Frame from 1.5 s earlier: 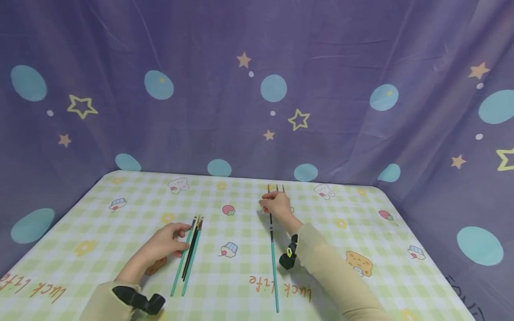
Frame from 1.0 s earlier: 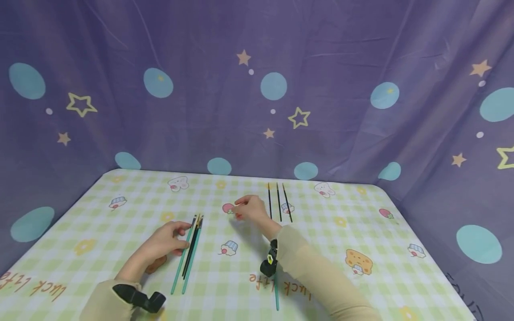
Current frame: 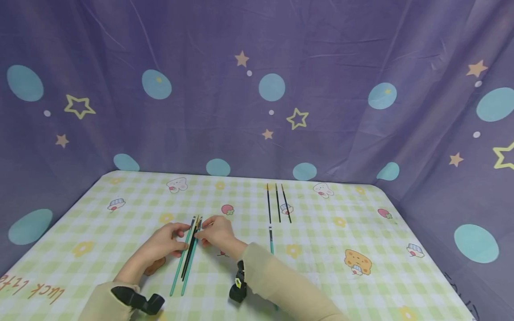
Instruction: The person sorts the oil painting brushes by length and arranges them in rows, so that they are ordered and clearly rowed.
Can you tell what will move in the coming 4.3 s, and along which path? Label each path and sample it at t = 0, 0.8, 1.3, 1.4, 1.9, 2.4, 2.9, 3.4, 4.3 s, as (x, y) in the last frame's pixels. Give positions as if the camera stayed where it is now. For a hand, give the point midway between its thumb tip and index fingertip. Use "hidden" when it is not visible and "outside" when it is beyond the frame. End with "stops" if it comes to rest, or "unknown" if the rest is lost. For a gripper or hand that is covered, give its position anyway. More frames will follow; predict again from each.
long teal paintbrush: (190, 258) (194, 260) (199, 259) (202, 256) (204, 255) (214, 255) (226, 251) (240, 248) (265, 248)
right hand: (192, 231) (191, 234) (192, 235) (193, 235) (192, 235) (202, 232) (214, 227) (229, 224) (256, 227)

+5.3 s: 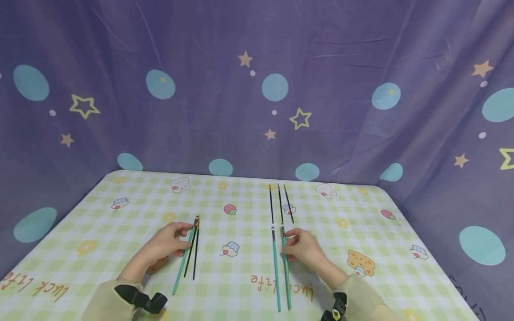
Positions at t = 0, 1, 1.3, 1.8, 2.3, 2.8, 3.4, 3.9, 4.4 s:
short black paintbrush: (196, 248) (196, 248) (196, 248) (196, 248) (196, 248) (196, 248) (196, 248) (203, 247) (209, 244)
right hand: (277, 242) (275, 246) (276, 244) (262, 233) (227, 233) (199, 244) (191, 251) (195, 252) (202, 243)

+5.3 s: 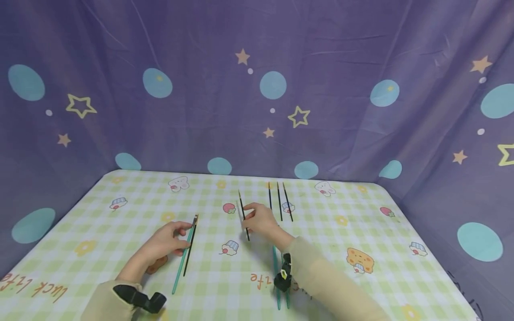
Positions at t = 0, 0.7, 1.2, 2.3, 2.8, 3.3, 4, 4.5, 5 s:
short black paintbrush: (244, 215) (271, 204) (285, 202) (294, 201) stops
right hand: (237, 216) (265, 204) (280, 203) (289, 204) (290, 204) (279, 203) (243, 212) (215, 228) (195, 242)

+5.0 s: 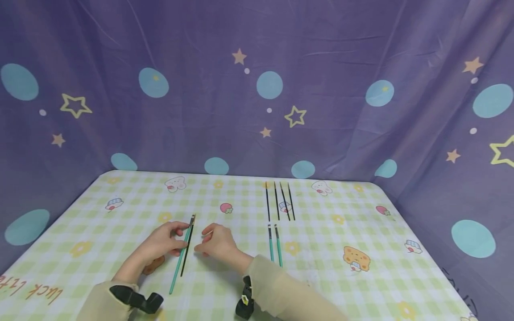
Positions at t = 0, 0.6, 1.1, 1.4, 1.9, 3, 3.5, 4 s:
short black paintbrush: (188, 245) (188, 246) (192, 248) (194, 247) (201, 247) (257, 212) (281, 205) (292, 201)
right hand: (192, 242) (182, 246) (185, 249) (185, 249) (194, 245) (251, 213) (275, 207) (286, 202)

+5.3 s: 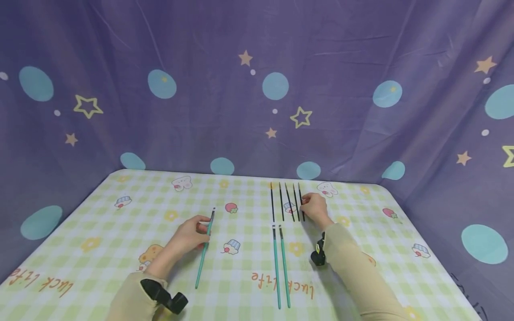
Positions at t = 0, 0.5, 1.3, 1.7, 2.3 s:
long teal paintbrush: (206, 248) (228, 252) (260, 261) (266, 263) hidden
left hand: (204, 228) (226, 233) (257, 242) (261, 243) unknown

